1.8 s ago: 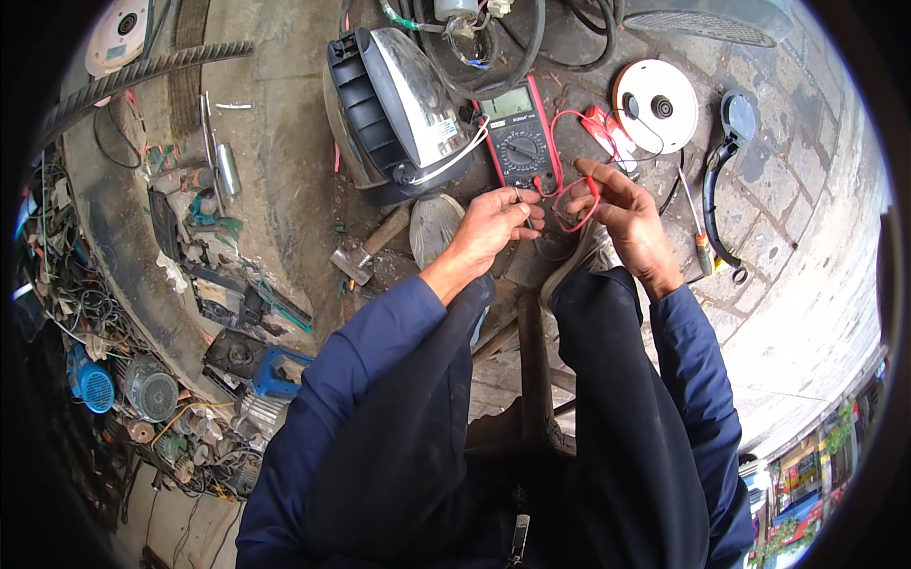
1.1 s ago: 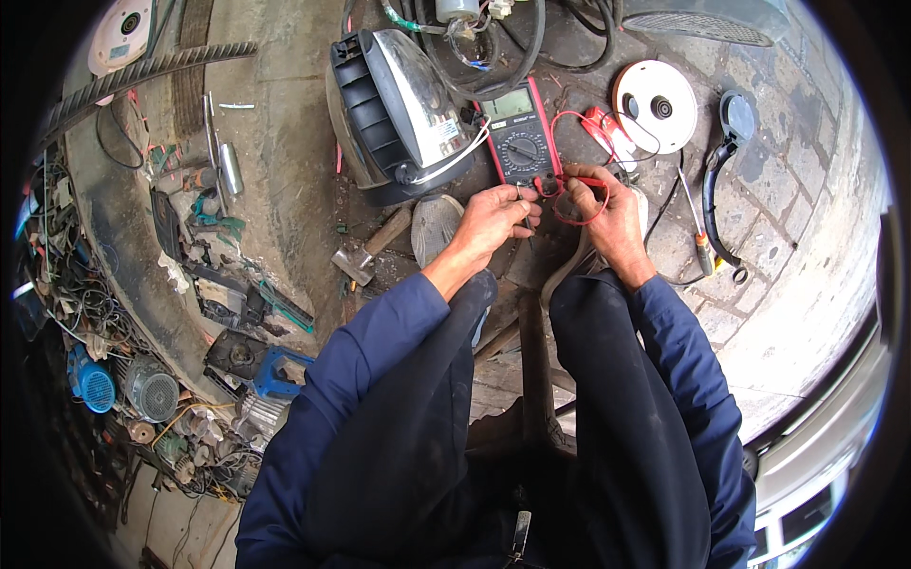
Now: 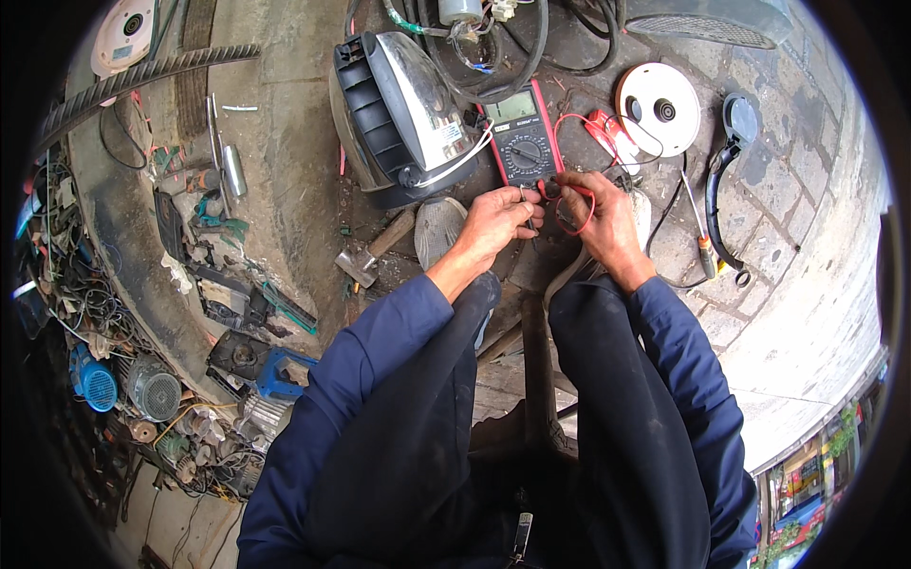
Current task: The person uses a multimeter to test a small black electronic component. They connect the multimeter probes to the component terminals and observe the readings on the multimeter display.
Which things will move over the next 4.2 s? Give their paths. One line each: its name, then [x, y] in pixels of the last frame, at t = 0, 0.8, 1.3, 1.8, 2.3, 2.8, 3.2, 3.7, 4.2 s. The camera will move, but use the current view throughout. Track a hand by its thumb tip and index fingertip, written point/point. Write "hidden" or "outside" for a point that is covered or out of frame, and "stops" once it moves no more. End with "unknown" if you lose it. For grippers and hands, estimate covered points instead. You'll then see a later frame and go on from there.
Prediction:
red multimeter probe: [578, 188] [577, 187] [577, 187] [593, 202] [588, 198] [578, 195] [578, 194] [574, 185] [570, 184]

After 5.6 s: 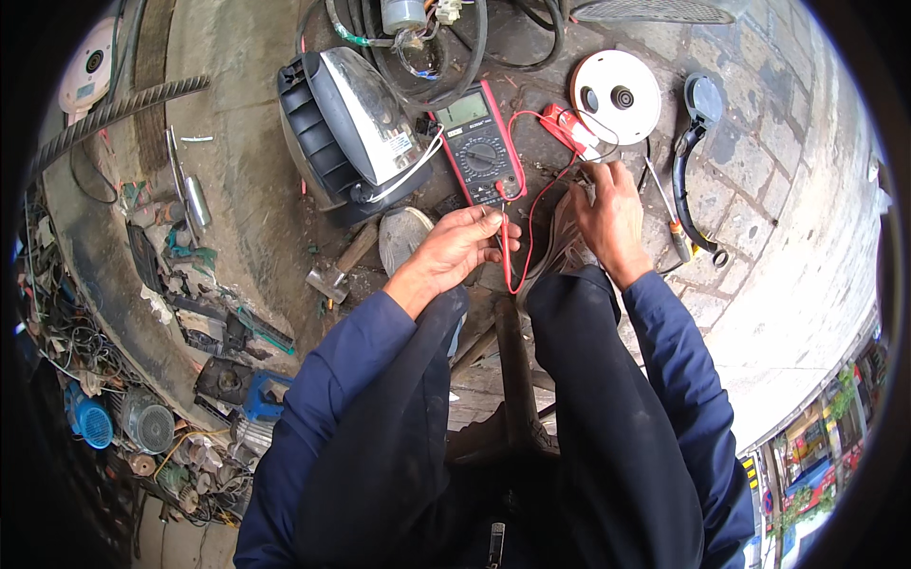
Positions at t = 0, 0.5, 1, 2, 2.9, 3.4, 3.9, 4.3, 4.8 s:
red multimeter probe: [505, 250] [503, 245] [500, 239] [505, 238] [506, 236] [508, 236] [508, 214] [514, 207] [505, 216]
small black electronic component: [585, 172] [583, 173] [559, 176] [517, 182] hidden hidden hidden hidden hidden
left hand: [496, 215]/[507, 218] [496, 213]/[506, 214] [492, 205]/[501, 209] [500, 200]/[509, 205] [500, 199]/[511, 204] [499, 199]/[509, 204] [500, 221]/[511, 211] [488, 218]/[487, 214] [495, 224]/[496, 221]
right hand: [579, 189]/[584, 170] [584, 183]/[587, 179] [560, 188]/[566, 181] [523, 189]/[529, 180] [519, 184]/[520, 173] [517, 186]/[527, 175] [520, 229]/[522, 215] [534, 221]/[529, 208] [526, 224]/[521, 214]

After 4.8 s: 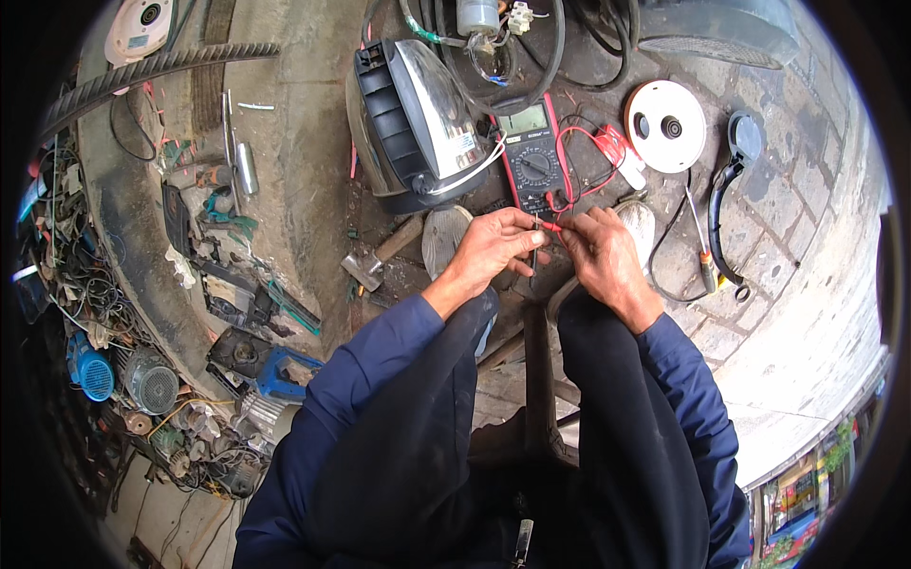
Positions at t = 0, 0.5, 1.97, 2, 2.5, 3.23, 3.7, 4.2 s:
right hand: [570, 236]/[566, 226] [568, 236]/[563, 226] [552, 200]/[563, 197] stops

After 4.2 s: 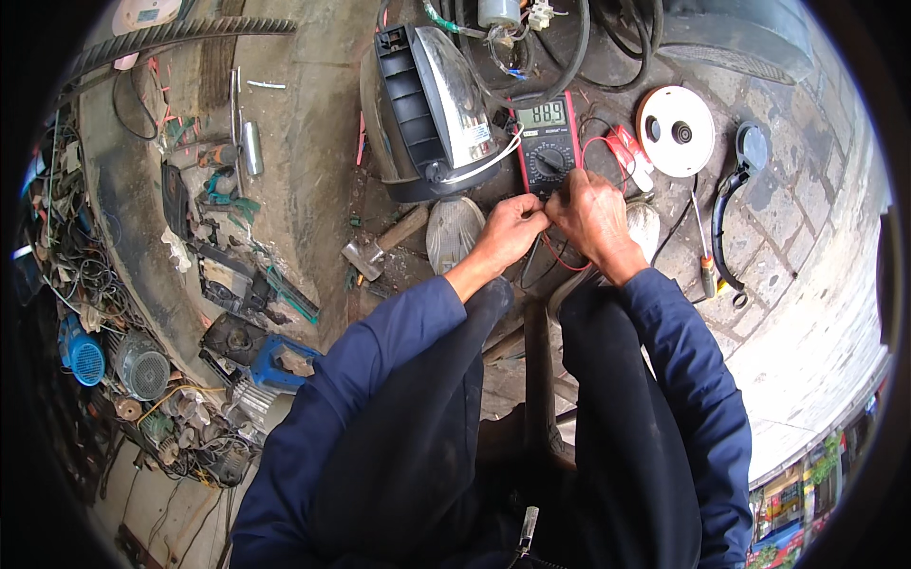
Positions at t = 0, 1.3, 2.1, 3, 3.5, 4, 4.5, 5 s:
red multimeter probe: hidden [558, 218] [562, 244] [570, 246] [568, 252] [558, 243] [548, 225] [548, 232]
right hand: [562, 197]/[576, 191] [566, 219]/[572, 213] [569, 214]/[581, 212] [556, 190]/[584, 188] [567, 194]/[584, 188] [565, 214]/[578, 214] [562, 229]/[567, 232] [560, 233]/[563, 235]

